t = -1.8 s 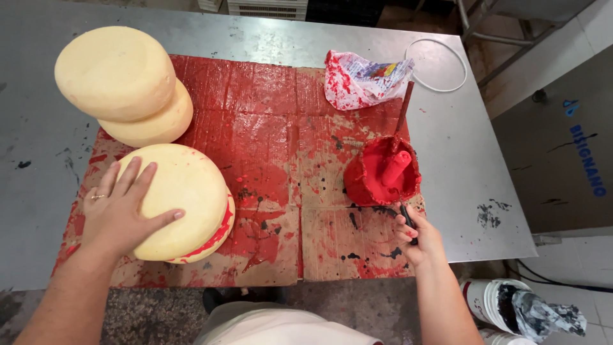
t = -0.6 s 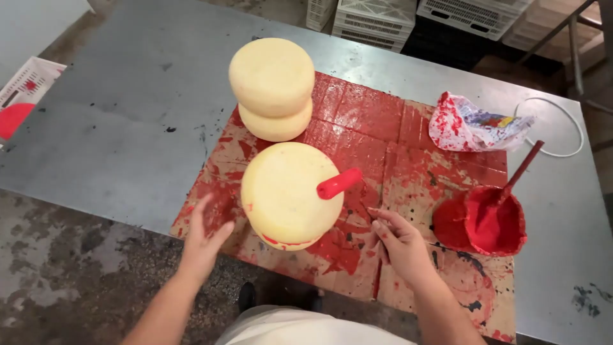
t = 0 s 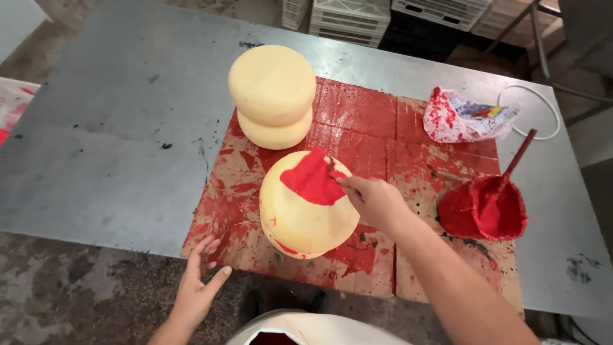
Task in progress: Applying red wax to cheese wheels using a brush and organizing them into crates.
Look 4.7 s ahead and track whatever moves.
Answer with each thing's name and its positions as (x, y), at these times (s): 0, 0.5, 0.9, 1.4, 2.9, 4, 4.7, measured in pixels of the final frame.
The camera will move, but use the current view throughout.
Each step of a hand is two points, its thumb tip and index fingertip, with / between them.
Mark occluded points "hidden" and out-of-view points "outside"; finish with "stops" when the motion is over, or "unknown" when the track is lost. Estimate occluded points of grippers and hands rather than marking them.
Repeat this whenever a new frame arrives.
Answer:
small red paint roller with black handle: (324, 168) (363, 196) (370, 212) (356, 173) (363, 219) (364, 226) (361, 219)
left hand: (227, 266)/(212, 237) (249, 235)/(238, 203) (290, 224)/(260, 184) (296, 219)/(283, 183) (303, 222)/(283, 183) (314, 234)/(289, 203) (313, 238)/(286, 214)
right hand: (348, 190)/(342, 185) (389, 231)/(379, 218) (395, 242)/(384, 235) (379, 200)/(367, 198) (390, 242)/(378, 240) (381, 252)/(370, 248) (377, 246)/(367, 242)

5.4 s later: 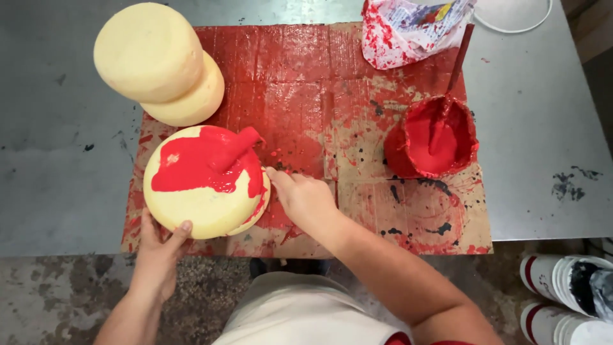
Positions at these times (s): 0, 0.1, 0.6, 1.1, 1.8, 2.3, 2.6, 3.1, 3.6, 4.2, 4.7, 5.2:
small red paint roller with black handle: (249, 149) (258, 172) (260, 171) (272, 159) (277, 212) (282, 190) (241, 149) (269, 155) (283, 174) (279, 177) (277, 187) (276, 182)
cheese wheel with partial red wax coating: (203, 181) (205, 185) (207, 183) (211, 181) (211, 186) (208, 184) (211, 186) (210, 187) (214, 188) (210, 185) stops
left hand: (189, 221)/(164, 198) (189, 222)/(160, 200) (198, 222)/(167, 204) (218, 233)/(185, 214) (214, 239)/(178, 217) (186, 223)/(195, 222) (199, 225)/(213, 223) (212, 228)/(232, 225) (214, 229)/(232, 222) (222, 222)/(239, 213) (224, 222)/(249, 215) (225, 223)/(250, 219)
right hand: (280, 189)/(272, 174) (291, 210)/(281, 192) (292, 206)/(284, 194) (290, 189)/(283, 189) (297, 233)/(296, 238) (311, 219)/(303, 208) (281, 183)/(268, 164) (300, 183)/(294, 172) (304, 200)/(298, 195) (296, 207)/(290, 207) (300, 215)/(294, 206) (305, 215)/(298, 200)

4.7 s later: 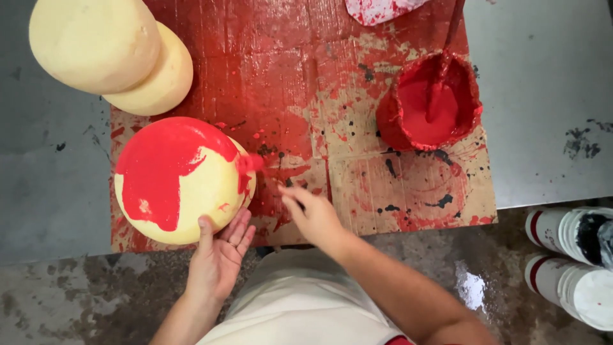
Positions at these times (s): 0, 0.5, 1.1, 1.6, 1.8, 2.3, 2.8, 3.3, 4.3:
small red paint roller with black handle: (259, 172) (254, 169) (207, 152) (222, 162) (165, 124) (229, 186) (225, 156) (213, 150) (249, 157)
left hand: (200, 218)/(231, 205) (203, 218)/(233, 209) (175, 250)/(198, 243) (137, 251)/(159, 244) (138, 244)/(160, 239) (134, 237)/(152, 233) (114, 202)/(134, 189) (108, 198)/(134, 191) (141, 227)/(162, 214)
right hand: (285, 201)/(279, 190) (290, 201)/(281, 185) (268, 190)/(235, 167) (280, 206)/(245, 179) (220, 169)/(194, 137) (275, 237)/(248, 209) (250, 192)/(258, 190) (233, 182)/(235, 182) (268, 195)/(272, 202)

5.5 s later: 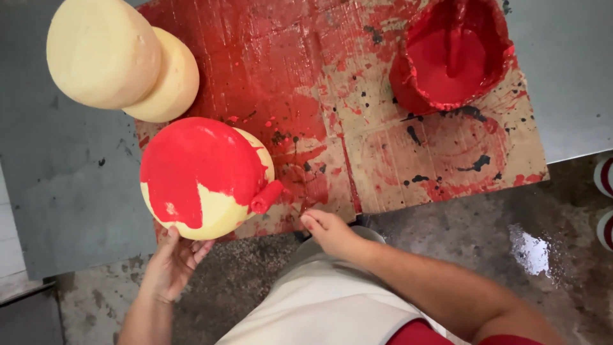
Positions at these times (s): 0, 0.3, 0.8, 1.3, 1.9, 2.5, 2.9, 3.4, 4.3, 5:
small red paint roller with black handle: (278, 199) (287, 190) (288, 164) (257, 141) (260, 145) (263, 149) (287, 192) (285, 195) (229, 147) (243, 173)
left hand: (177, 227)/(193, 212) (190, 234)/(205, 217) (190, 234)/(205, 215) (190, 234)/(204, 215) (188, 235)/(206, 218) (191, 233)/(207, 216) (215, 232)/(234, 214) (216, 230)/(235, 212) (221, 236)/(241, 229) (196, 243)/(213, 233)
right hand: (304, 217)/(308, 229) (310, 208)/(309, 222) (309, 189)/(311, 201) (286, 169)/(284, 186) (285, 171)/(284, 188) (286, 171)/(286, 187) (303, 210)/(303, 225) (307, 213)/(311, 227) (284, 176)/(270, 163) (293, 204)/(274, 185)

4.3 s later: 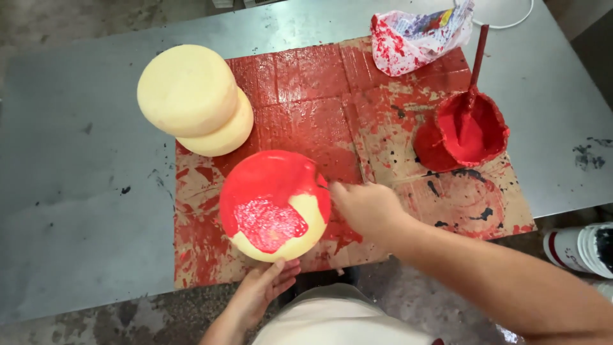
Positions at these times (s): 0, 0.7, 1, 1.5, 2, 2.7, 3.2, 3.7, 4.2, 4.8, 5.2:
small red paint roller with black handle: (305, 176) (315, 200) (334, 199) (329, 210) (316, 229) (338, 231) (333, 243) (328, 245) (324, 238) (337, 194) (295, 139)
left hand: (280, 262)/(292, 259) (247, 270)/(260, 263) (236, 268)/(249, 262) (237, 271)/(249, 264) (246, 271)/(258, 263) (233, 264)/(245, 254) (241, 248)/(257, 246) (242, 245)/(256, 240) (247, 244)/(256, 237) (274, 248)/(288, 241) (277, 248)/(290, 239)
right hand: (351, 205)/(340, 193) (363, 228)/(346, 211) (359, 236)/(364, 223) (384, 255)/(359, 219) (368, 264)/(350, 234) (362, 269)/(356, 246) (348, 279)/(340, 264) (338, 276)/(329, 265) (338, 269)/(328, 259) (368, 214)/(356, 203) (327, 155)/(314, 149)

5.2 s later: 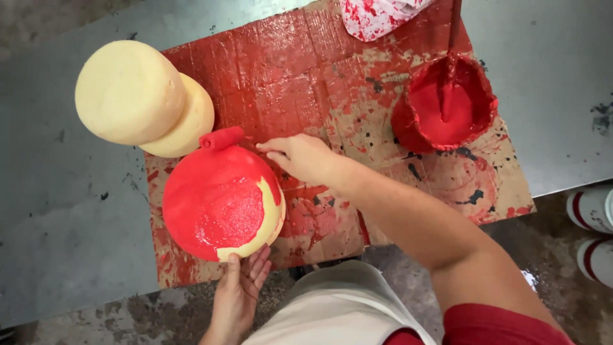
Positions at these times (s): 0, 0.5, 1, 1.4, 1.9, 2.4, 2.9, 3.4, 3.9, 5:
small red paint roller with black handle: (234, 140) (259, 178) (254, 191) (252, 195) (286, 177) (292, 198) (290, 230) (294, 194) (286, 180) (236, 178)
right hand: (272, 154)/(261, 148) (312, 215)/(288, 187) (307, 213)/(275, 194) (302, 221)/(274, 202) (317, 208)/(309, 196) (315, 226)/(305, 216) (314, 255)/(303, 247) (315, 228)/(306, 212) (310, 220)/(303, 202) (297, 204)/(261, 184)

